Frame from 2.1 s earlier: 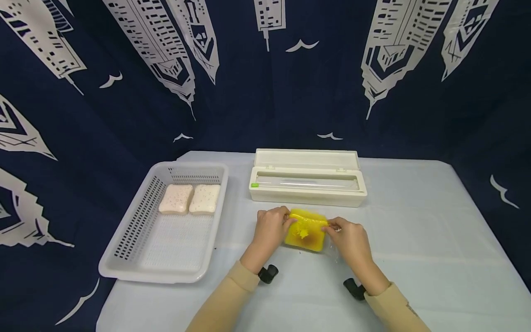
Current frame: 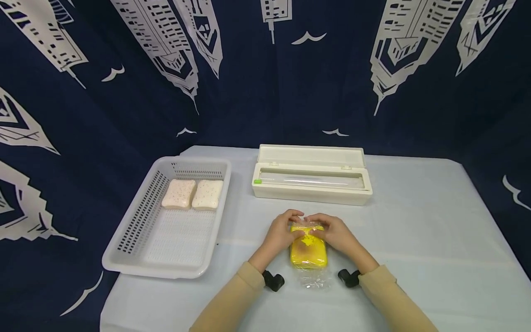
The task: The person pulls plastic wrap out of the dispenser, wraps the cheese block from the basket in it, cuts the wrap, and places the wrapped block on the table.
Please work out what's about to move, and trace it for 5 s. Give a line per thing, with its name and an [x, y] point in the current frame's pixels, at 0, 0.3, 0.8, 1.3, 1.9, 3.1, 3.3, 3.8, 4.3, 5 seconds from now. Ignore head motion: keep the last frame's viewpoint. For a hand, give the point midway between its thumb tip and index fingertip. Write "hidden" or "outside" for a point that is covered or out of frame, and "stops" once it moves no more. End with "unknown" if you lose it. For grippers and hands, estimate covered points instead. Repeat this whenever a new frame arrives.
left hand: [310, 224] [311, 228] [310, 232] [308, 243] [304, 255] [313, 252] [311, 245] [307, 241] [304, 241] [296, 271]
right hand: [314, 226] [315, 232] [316, 240] [317, 245] [329, 249] [319, 256] [318, 252] [323, 243] [325, 244] [315, 221]

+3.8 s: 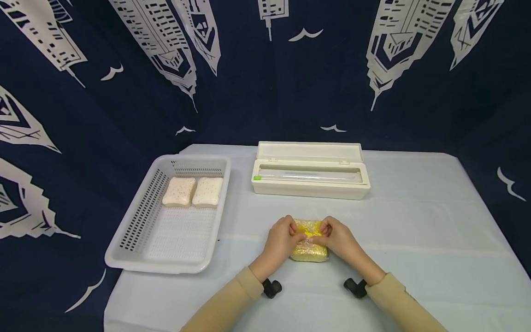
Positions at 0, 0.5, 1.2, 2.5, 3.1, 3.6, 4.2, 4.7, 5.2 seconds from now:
yellow cheese block in plastic wrap: [309, 241] [309, 241] [308, 240] [310, 235] [309, 238] [308, 246] [307, 246] [343, 235] [401, 207]
left hand: [307, 235] [303, 236] [296, 264] [301, 230] [300, 240] [297, 246] [285, 229] [281, 227] [280, 227]
right hand: [322, 237] [325, 238] [314, 215] [326, 229] [328, 243] [324, 245] [320, 248] [357, 233] [417, 207]

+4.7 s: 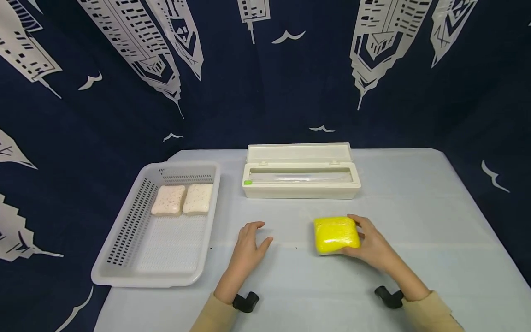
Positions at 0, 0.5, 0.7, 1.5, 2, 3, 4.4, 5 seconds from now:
yellow cheese block in plastic wrap: [336, 235] [391, 204] [393, 201] [392, 198] stops
left hand: [274, 231] [273, 231] [274, 233] [279, 235] [282, 219] [253, 176] [257, 179] [263, 165]
right hand: [350, 232] [406, 203] [409, 198] [410, 198] [367, 200] [359, 175] [351, 174] [351, 164]

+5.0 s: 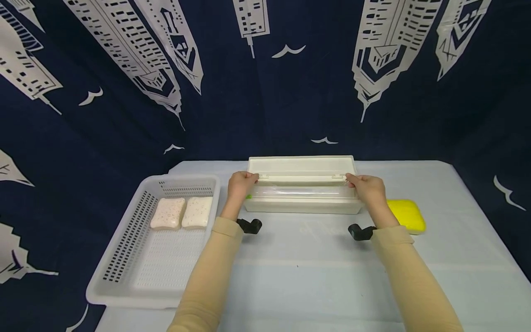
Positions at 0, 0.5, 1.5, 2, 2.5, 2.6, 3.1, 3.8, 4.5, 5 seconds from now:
clear plastic wrap sheet: [302, 184] [303, 175] [305, 145] [311, 164] [310, 215] [311, 226] [309, 253] stops
left hand: [263, 178] [257, 161] [247, 117] [241, 142] [240, 226] [241, 245] [249, 297] [257, 307] [252, 303] [244, 282]
right hand: [354, 179] [362, 159] [386, 111] [402, 139] [413, 238] [412, 253] [391, 303] [374, 312] [371, 307] [370, 305]

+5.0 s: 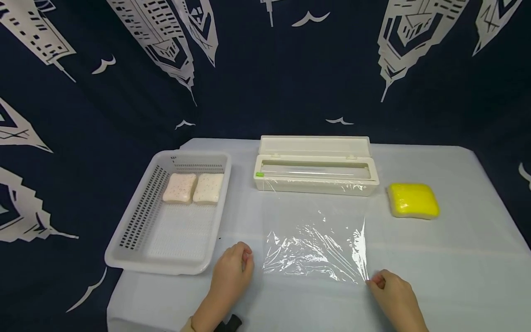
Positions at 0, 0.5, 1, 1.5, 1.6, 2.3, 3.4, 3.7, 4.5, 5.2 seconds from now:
white speckled cheese block: [208, 188] [208, 188] [208, 188] [209, 187] [209, 187] [209, 186] [249, 175] [299, 213] [315, 238] [313, 236]
left hand: [254, 255] [201, 189] [197, 169] [213, 184] [213, 186] [213, 191] [244, 180] [296, 211] [313, 234] [309, 230]

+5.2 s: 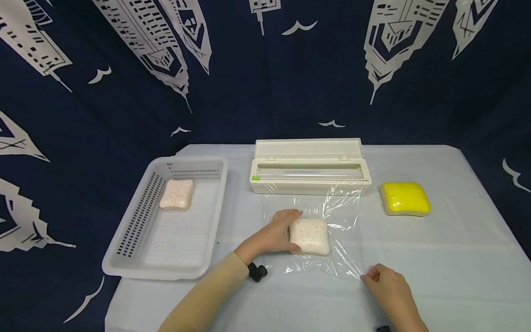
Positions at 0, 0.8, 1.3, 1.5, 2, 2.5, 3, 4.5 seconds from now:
left hand: [306, 230] [276, 273] [272, 270] [271, 266] [271, 251] [269, 245] [269, 243] [293, 246]
right hand: [372, 279] [375, 271] [372, 279] [375, 277] [377, 259] [375, 251] [370, 245] [337, 252]

